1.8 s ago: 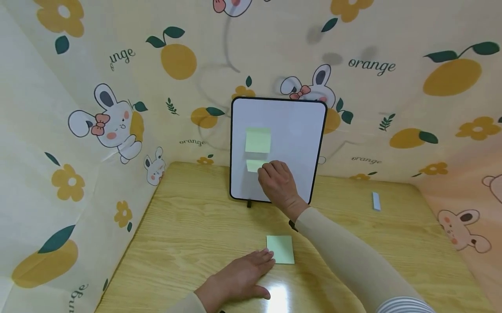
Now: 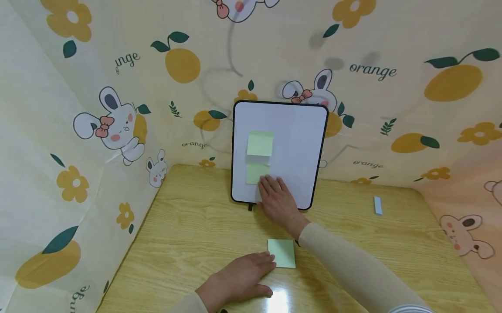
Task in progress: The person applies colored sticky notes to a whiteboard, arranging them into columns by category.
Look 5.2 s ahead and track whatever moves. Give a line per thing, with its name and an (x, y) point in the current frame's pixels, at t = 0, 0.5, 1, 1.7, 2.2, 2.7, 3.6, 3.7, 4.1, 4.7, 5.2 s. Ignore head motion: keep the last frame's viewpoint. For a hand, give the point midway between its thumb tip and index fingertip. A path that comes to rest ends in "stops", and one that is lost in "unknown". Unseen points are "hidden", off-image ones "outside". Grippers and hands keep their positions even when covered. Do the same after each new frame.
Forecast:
left hand: (279, 277) (269, 237) (261, 183) (254, 179) (265, 180) unknown
right hand: (263, 192) (266, 195) (267, 196) (265, 179) (274, 183) (265, 180) (275, 186) (272, 184) (267, 191) (270, 179) (271, 197)

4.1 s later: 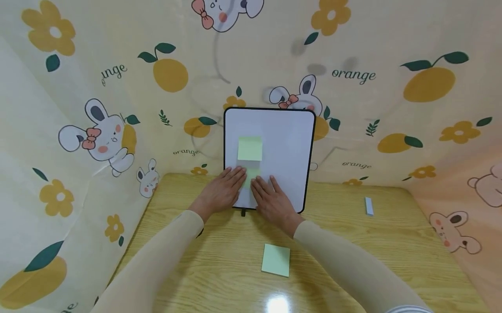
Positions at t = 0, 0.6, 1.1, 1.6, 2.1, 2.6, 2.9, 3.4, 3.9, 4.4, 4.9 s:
green square sticky note pad: (276, 260) (276, 260) (276, 260) (276, 260) (276, 260) (276, 260) (276, 260) (276, 258) (276, 258) (267, 254) (244, 242)
narrow blue sticky note pad: (369, 206) (369, 206) (369, 206) (369, 206) (369, 206) (369, 206) (369, 206) (370, 203) (370, 204) (361, 207) (341, 214)
left hand: (247, 184) (245, 185) (245, 198) (243, 205) (254, 224) (277, 260) (286, 271) (288, 279) (287, 280) (276, 273) (253, 259)
right hand: (259, 197) (261, 184) (263, 202) (270, 210) (299, 214) (337, 212) (357, 210) (371, 212) (368, 215) (359, 221) (341, 229)

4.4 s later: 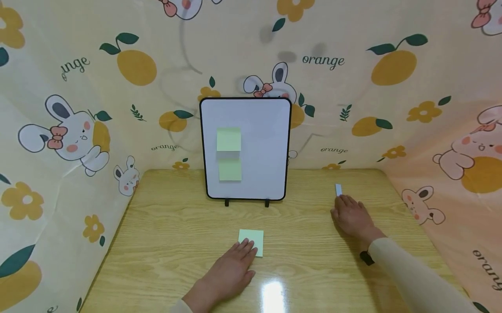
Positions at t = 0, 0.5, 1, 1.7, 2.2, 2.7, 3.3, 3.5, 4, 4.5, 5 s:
green square sticky note pad: (251, 243) (228, 233) (210, 225) (202, 223) stops
narrow blue sticky note pad: (339, 191) (319, 199) (283, 216) (262, 222) (260, 223) (260, 226) (260, 227) stops
left hand: (259, 259) (236, 248) (219, 237) (210, 234) (213, 232) (242, 234) unknown
right hand: (338, 204) (320, 213) (288, 234) (267, 241) (263, 241) (263, 244) (264, 246) (263, 245) (266, 237) stops

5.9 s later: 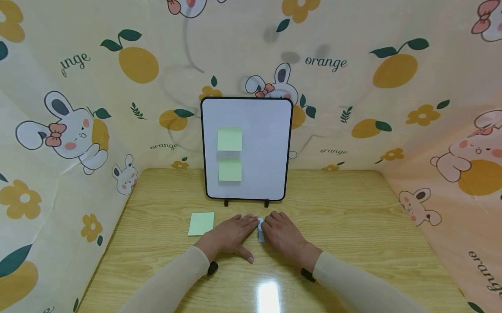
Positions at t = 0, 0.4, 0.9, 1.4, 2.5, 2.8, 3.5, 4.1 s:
blue sticky note strip: (261, 225) (261, 224) (262, 224) (262, 223) (262, 218) (263, 214) (271, 150) (268, 138)
right hand: (270, 231) (271, 229) (272, 227) (271, 227) (273, 214) (274, 207) (282, 151) (277, 139)

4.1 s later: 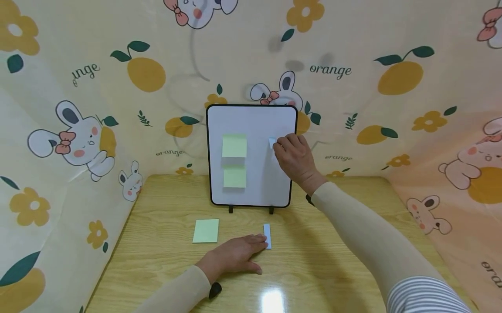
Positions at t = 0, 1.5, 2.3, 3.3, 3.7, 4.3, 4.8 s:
right hand: (282, 146) (279, 148) (276, 167) (277, 172) (277, 172) (273, 168) unknown

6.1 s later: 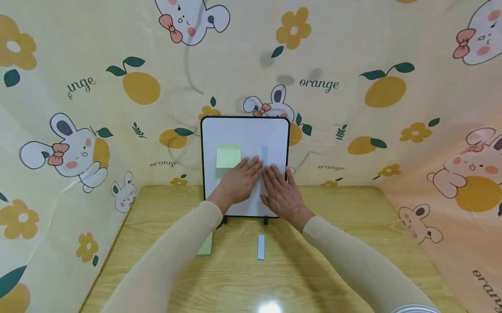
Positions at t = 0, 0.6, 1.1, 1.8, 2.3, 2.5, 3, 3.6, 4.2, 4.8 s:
left hand: (263, 175) (260, 196) (256, 222) (265, 253) (263, 258) (263, 258) unknown
right hand: (267, 184) (273, 196) (277, 210) (268, 249) (264, 261) (264, 262) (264, 259) (266, 258) (267, 255) (263, 260)

